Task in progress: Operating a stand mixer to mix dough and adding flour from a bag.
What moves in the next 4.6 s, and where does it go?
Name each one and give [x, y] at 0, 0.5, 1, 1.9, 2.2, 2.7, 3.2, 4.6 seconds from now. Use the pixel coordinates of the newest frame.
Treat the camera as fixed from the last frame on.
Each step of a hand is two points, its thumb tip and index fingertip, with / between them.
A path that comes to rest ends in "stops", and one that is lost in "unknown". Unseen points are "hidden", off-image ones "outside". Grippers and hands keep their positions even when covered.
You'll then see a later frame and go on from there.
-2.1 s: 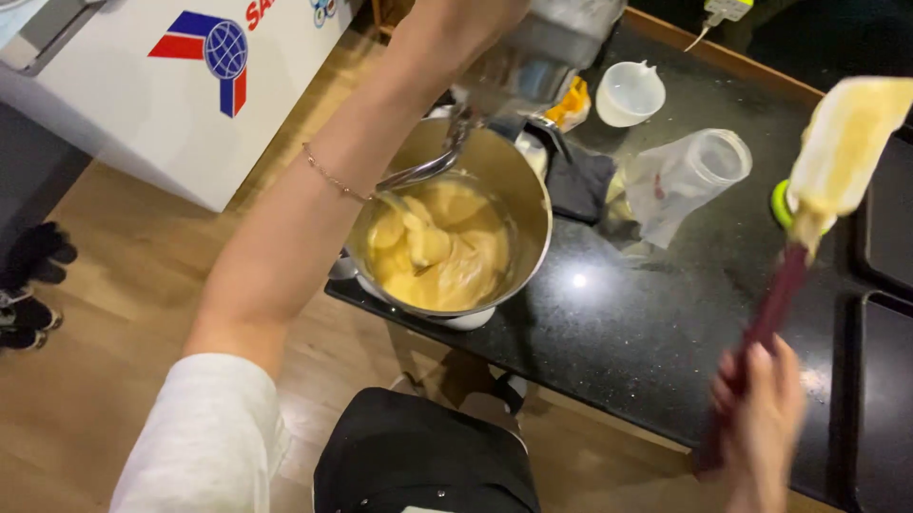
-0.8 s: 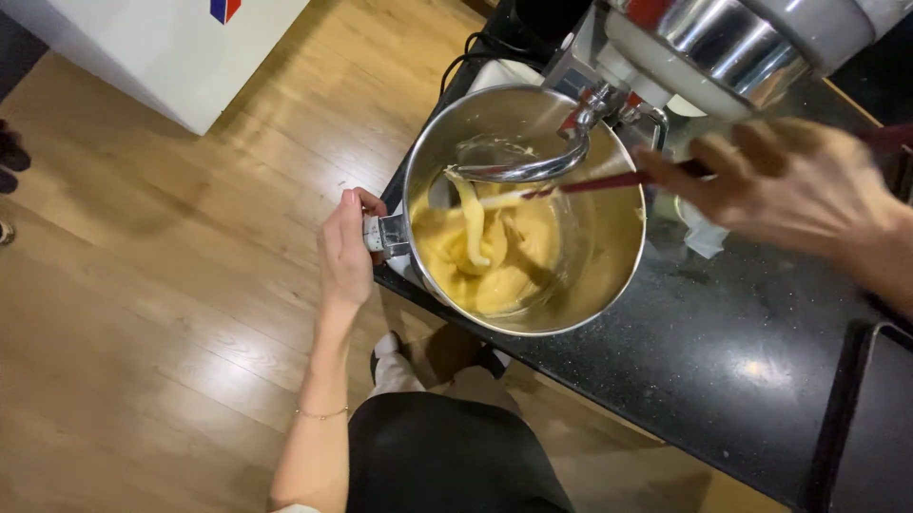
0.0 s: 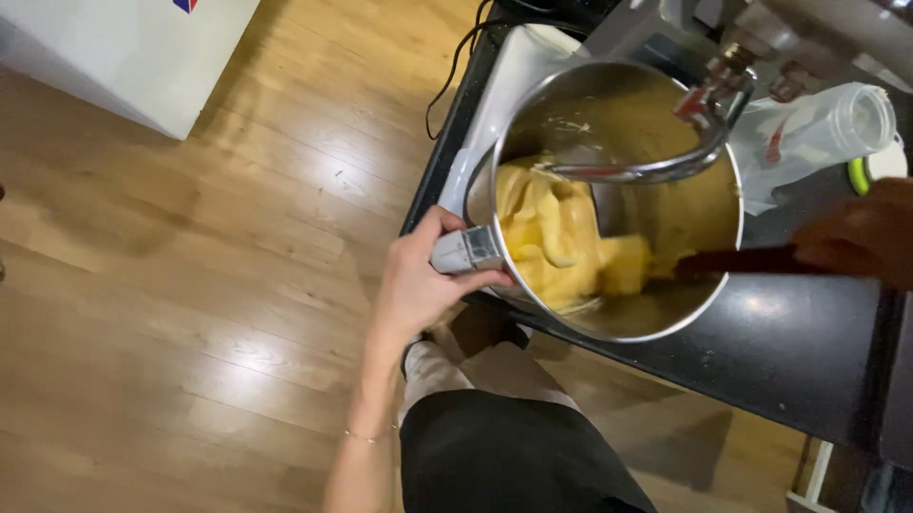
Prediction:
spatula with dark red handle: [742, 261] [644, 316] [624, 292] [762, 202] [773, 236] [837, 251] [741, 254] [835, 318]
steel mixing bowl with dough: [613, 202] [607, 212] [609, 212] [575, 213] [615, 217] [634, 211] stops
metal dough hook: [649, 170] [649, 170] [649, 170] [649, 170] [649, 170] [635, 151] [605, 149] [565, 135]
left hand: [507, 278]/[464, 233] [503, 276]/[461, 241] [510, 274]/[471, 240] [483, 271]/[449, 248] [531, 264]/[503, 209] [673, 106]/[631, 115] [672, 77]/[639, 83] [347, 213]/[365, 197]
right hand: [791, 251]/[785, 240] [677, 315]/[664, 344] [633, 314]/[574, 300] [820, 206]/[746, 226] [868, 271]/[788, 256] [829, 260]/[816, 257] [780, 284]/[769, 263] outside

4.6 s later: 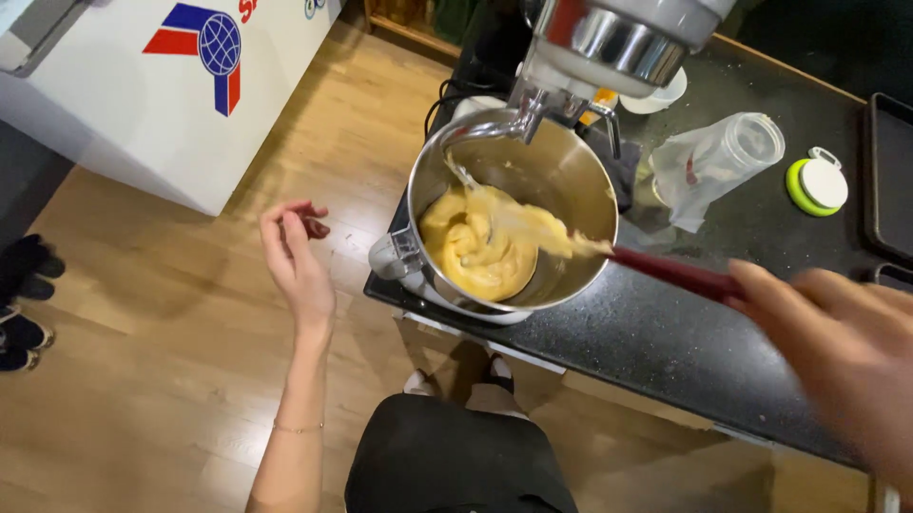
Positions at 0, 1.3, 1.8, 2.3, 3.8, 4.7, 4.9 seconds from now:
spatula with dark red handle: [656, 266] [863, 305] [718, 174] [704, 197] stops
silver stand mixer head: [628, 40] [628, 40] [609, 36] [591, 32] [538, 99] [519, 96] [519, 96]
left hand: [288, 216]/[305, 208] [280, 116]/[286, 108] unknown
right hand: [741, 314]/[740, 271] [909, 405]/[894, 376] [737, 180]/[733, 178] [889, 201]/[894, 194] [565, 146]/[555, 140] [531, 155]/[536, 139] [533, 147]/[531, 138]

